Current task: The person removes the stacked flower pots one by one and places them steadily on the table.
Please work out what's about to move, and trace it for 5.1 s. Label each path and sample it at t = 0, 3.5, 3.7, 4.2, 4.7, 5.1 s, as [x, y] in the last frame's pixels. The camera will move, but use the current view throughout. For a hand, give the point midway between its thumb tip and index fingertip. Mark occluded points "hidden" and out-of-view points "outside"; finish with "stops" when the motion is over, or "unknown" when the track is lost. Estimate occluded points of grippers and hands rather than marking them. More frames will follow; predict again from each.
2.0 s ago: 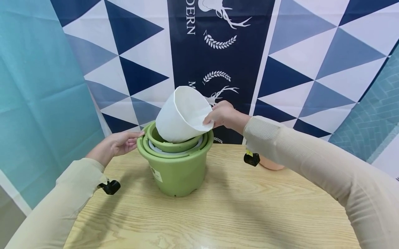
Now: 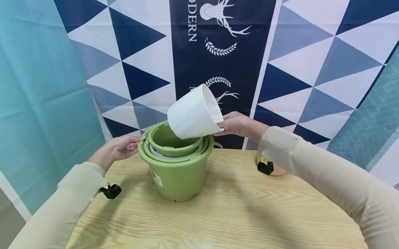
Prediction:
white faceted flower pot: [195, 113] [233, 142] [237, 147] [241, 156] [249, 174] [260, 183]
right hand: [219, 126] [252, 147] [254, 147] [257, 148] [264, 157] [270, 166]

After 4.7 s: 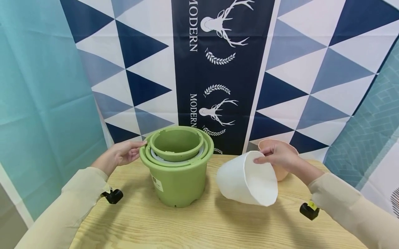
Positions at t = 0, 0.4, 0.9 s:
white faceted flower pot: [248, 178] [259, 187] [269, 192]
right hand: [262, 162] [269, 170] [282, 179]

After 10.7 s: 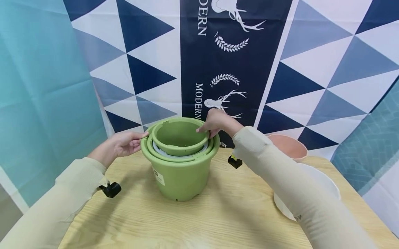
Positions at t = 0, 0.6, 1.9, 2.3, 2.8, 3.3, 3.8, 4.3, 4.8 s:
small green flower pot: [181, 137] [180, 137] [183, 136] [184, 136] [183, 134] [180, 132] [176, 129] [177, 127] [178, 127]
left hand: [156, 135] [154, 134] [156, 135] [157, 135] [156, 136] [152, 135] [147, 135] stops
right hand: [209, 132] [208, 134] [215, 134] [215, 133] [214, 132] [209, 128] [205, 124] stops

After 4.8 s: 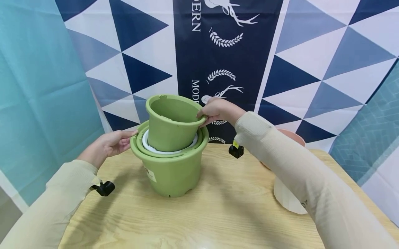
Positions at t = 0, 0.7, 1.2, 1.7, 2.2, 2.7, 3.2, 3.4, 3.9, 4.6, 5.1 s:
small green flower pot: [175, 124] [180, 118] [183, 115] [186, 112] [190, 110] [197, 106] [209, 103] [210, 103] [222, 110] [226, 116] [231, 111]
right hand: [203, 118] [211, 117] [214, 120] [217, 121] [221, 120] [227, 115] [239, 110] [241, 111] [252, 115] [255, 119] [259, 117]

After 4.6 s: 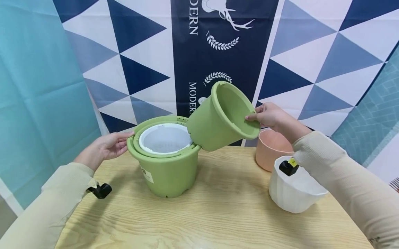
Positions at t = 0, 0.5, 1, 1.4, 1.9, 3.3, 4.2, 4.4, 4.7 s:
small green flower pot: [223, 117] [227, 112] [232, 117] [232, 118] [230, 124] [231, 137] [234, 144] stops
left hand: [141, 134] [140, 134] [140, 134] [140, 134] [136, 135] [130, 134] stops
right hand: [250, 120] [255, 118] [260, 120] [259, 121] [257, 124] [257, 132] [260, 138] stops

